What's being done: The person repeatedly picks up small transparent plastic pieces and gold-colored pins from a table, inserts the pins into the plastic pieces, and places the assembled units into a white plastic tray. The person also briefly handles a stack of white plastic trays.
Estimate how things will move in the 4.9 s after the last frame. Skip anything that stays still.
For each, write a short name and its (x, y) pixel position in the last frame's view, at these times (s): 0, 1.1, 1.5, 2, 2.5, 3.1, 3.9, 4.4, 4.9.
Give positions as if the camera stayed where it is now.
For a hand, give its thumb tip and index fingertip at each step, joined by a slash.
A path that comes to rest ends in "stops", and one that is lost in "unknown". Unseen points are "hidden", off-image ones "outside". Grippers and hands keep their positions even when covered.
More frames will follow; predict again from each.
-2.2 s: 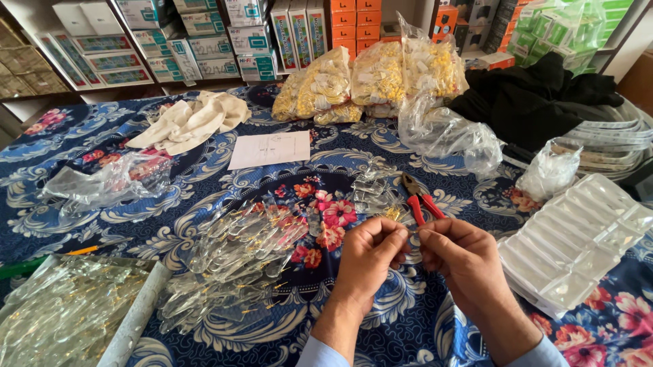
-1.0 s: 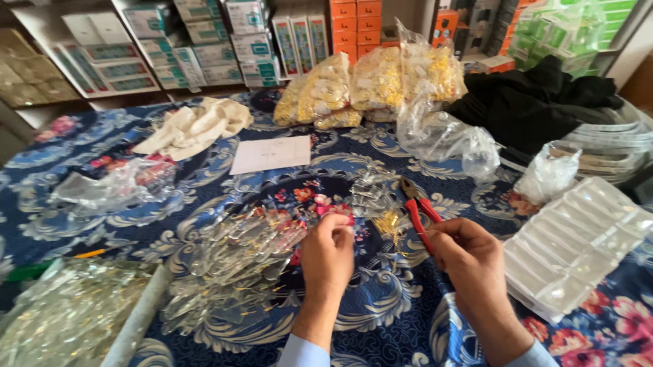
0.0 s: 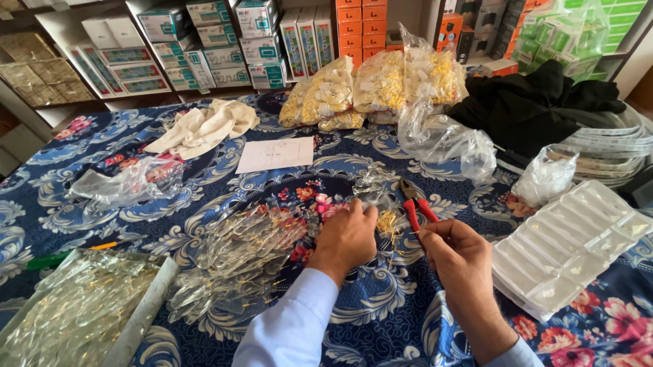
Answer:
clear teardrop piece: hidden (385, 254) (383, 249) (383, 249) (380, 251) (377, 256) (376, 258) (335, 242) hidden
small gold pin: (416, 232) (389, 239) (384, 242) (385, 241) (388, 242) (391, 241) (396, 251) hidden hidden
left hand: (362, 229)/(365, 214) (386, 253)/(386, 251) (385, 251)/(385, 247) (385, 251)/(385, 247) (388, 251)/(388, 246) (389, 253)/(389, 249) (395, 256)/(393, 255) (348, 235)/(348, 235) (237, 242)/(233, 237)
right hand: (426, 233)/(422, 232) (404, 242)/(401, 238) (394, 247)/(395, 237) (392, 251)/(393, 238) (397, 248)/(399, 241) (401, 245)/(400, 242) (409, 247)/(406, 249) (402, 244)/(396, 247) (400, 261)/(400, 250)

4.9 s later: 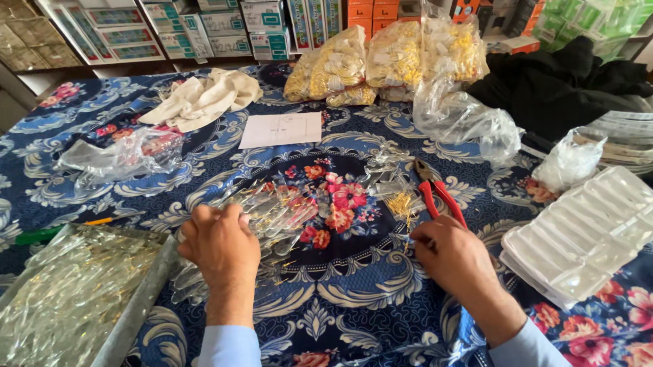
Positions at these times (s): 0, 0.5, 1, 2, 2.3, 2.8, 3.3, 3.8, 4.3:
clear teardrop piece: hidden hidden hidden hidden hidden hidden (375, 178) (371, 231) (381, 238)
small gold pin: hidden hidden hidden (412, 233) (412, 233) (429, 213) (428, 214) (406, 225) (408, 225)
left hand: (244, 222)/(240, 216) (377, 233)/(377, 233) (400, 253)/(398, 249) (409, 238)/(408, 237) (409, 239)/(413, 244) (381, 187)/(378, 181) (379, 182)/(374, 173) (378, 222)/(380, 212) (396, 234)/(396, 228)
right hand: (419, 246)/(418, 234) (413, 244)/(413, 237) (416, 246)/(415, 238) (426, 234)/(420, 234) (423, 233)/(417, 233) (433, 217)/(432, 219) (433, 220)/(432, 221) (418, 225)/(408, 226) (419, 227)/(419, 221)

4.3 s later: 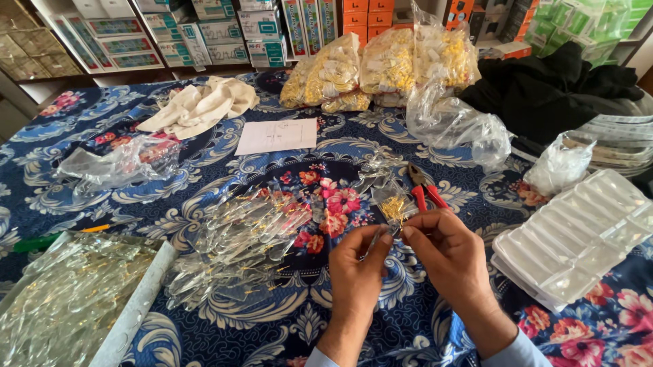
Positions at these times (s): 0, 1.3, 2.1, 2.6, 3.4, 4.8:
clear teardrop piece: (373, 243) (381, 248) (379, 250) (387, 250) (380, 252) hidden
left hand: (387, 238)/(388, 232) (397, 243)/(397, 239) (395, 243)/(394, 242) (407, 246)/(403, 245) (398, 250)/(396, 246) (344, 226)/(341, 227)
right hand: (410, 231)/(410, 225) (407, 232)/(405, 231) (409, 233)/(402, 237) (416, 233)/(410, 235) (413, 234)/(405, 239) (409, 245)/(411, 240)

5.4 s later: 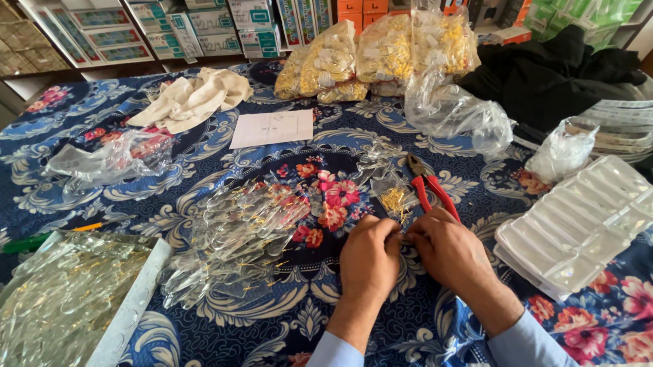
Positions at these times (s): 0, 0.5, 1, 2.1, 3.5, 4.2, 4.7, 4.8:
clear teardrop piece: hidden hidden hidden (363, 176) (391, 228) stops
small gold pin: hidden (399, 234) (396, 234) (415, 222) (401, 215) (400, 217) (393, 222) (394, 222)
left hand: (399, 235)/(394, 229) (392, 230)/(388, 233) (389, 230)/(386, 232) (361, 185)/(351, 180) (393, 231)/(395, 232) stops
right hand: (413, 238)/(413, 231) (409, 243)/(409, 235) (406, 243)/(406, 234) (420, 225)/(421, 219) (410, 222)/(409, 212) (408, 226)/(409, 215) (402, 228)/(404, 219) (402, 227)/(404, 218)

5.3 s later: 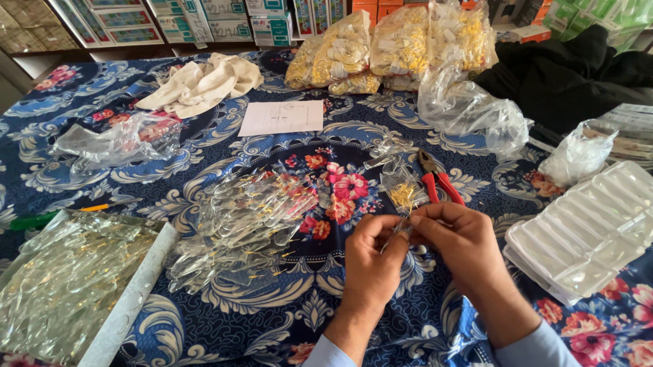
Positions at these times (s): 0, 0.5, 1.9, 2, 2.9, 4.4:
clear teardrop piece: (397, 232) (397, 233) (385, 238) (375, 234) hidden hidden
left hand: (405, 233)/(406, 226) (405, 232)/(408, 227) (397, 235)/(396, 233) (390, 229)/(387, 228) (334, 200)/(333, 203) (416, 220)/(411, 218)
right hand: (419, 218)/(413, 216) (422, 218)/(417, 217) (415, 225)/(407, 228) (413, 226)/(405, 228) (438, 218)/(440, 215) (429, 217)/(425, 219)

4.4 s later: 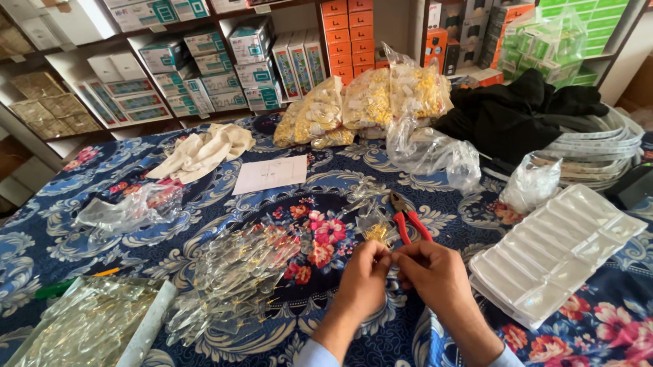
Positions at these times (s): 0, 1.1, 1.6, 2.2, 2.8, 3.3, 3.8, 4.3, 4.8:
clear teardrop piece: hidden (348, 251) (355, 262) (370, 264) (371, 266) (370, 270) (367, 272) (361, 273) (359, 275)
small gold pin: (392, 253) (389, 247) (376, 258) (376, 254) (373, 254) (379, 256) (378, 255) (376, 256) (374, 262)
left hand: (389, 258)/(385, 256) (351, 245)/(352, 241) (357, 254)/(360, 254) (372, 268)/(379, 263) (375, 267)/(381, 263) (375, 274)/(378, 272) (376, 271)/(375, 268) stops
right hand: (398, 254)/(397, 256) (403, 247)/(397, 247) (385, 258)/(381, 257) (384, 261)/(384, 253) (380, 261)/(382, 252) (387, 257)/(383, 259) (385, 258)/(386, 255) (383, 260)/(381, 261) (384, 264)/(382, 265)

